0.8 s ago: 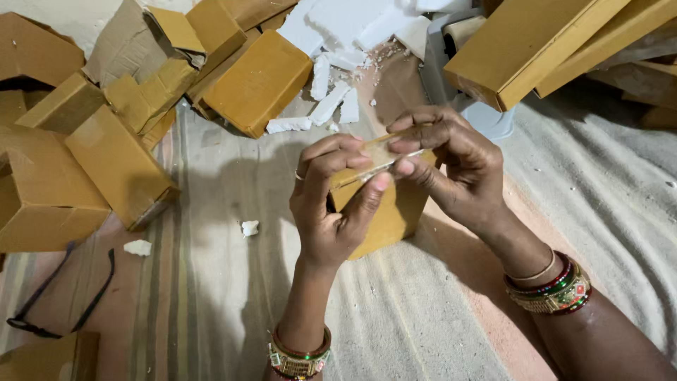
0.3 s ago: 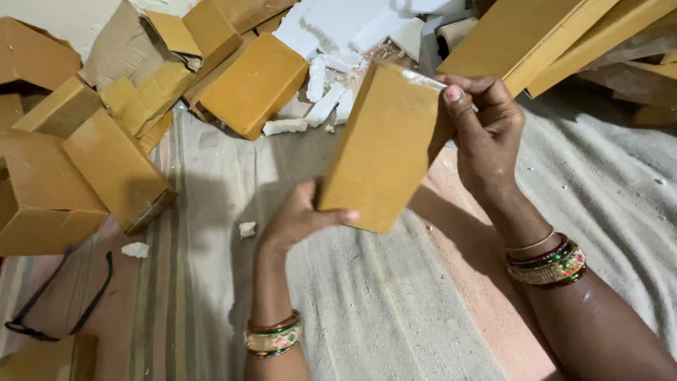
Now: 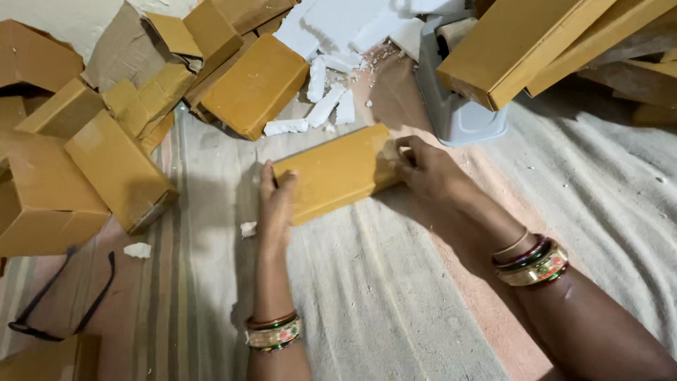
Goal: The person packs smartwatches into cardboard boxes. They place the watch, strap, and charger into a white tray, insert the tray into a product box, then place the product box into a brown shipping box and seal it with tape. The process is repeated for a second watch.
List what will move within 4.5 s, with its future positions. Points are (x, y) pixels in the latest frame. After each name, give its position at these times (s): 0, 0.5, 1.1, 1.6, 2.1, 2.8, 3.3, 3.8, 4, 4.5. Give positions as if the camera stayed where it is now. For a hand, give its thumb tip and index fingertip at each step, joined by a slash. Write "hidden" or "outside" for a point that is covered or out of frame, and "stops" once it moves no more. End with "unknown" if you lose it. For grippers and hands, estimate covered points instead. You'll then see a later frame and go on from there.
small taped brown shipping box: (336, 173) (351, 158) (340, 170) (346, 176) (327, 185) (345, 178) (355, 183) (340, 172) (343, 163) (344, 173)
left hand: (294, 167)/(269, 154) (338, 172)/(297, 154) (305, 182)/(289, 201) (269, 182)/(275, 174) (315, 187)/(273, 168) (244, 179)/(250, 177) (311, 199)/(300, 206) (297, 195)/(291, 186) (265, 188)/(268, 174) (301, 194)/(301, 202)
right hand: (397, 160)/(399, 143) (359, 184)/(383, 129) (381, 144)/(387, 122) (406, 138)/(397, 118) (356, 205)/(343, 174) (415, 148)/(389, 148) (324, 230)/(305, 195) (393, 157)/(390, 121) (405, 145)/(386, 126) (391, 141)/(397, 125)

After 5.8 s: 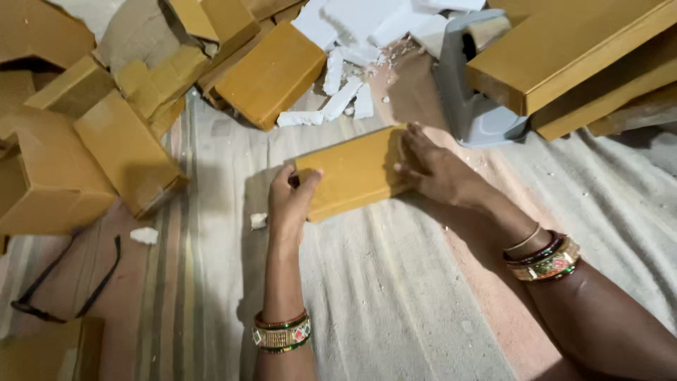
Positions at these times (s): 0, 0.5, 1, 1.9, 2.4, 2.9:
small taped brown shipping box: (354, 171) (367, 174) (371, 174) (374, 174) (378, 175) (604, 15)
long brown cardboard box: (566, 51) (566, 46) (622, 19) (647, 60) (647, 60) hidden
left hand: (317, 176)/(310, 174) (311, 170)/(301, 180) (324, 170)/(318, 171) (327, 169)/(318, 173) (320, 168)/(315, 158) (320, 160)/(317, 160)
right hand: (393, 166)/(405, 126) (583, 50)/(633, 13) (638, 41)/(664, 16) (523, 108)/(527, 74) (423, 144)/(440, 133) (637, 34)/outside

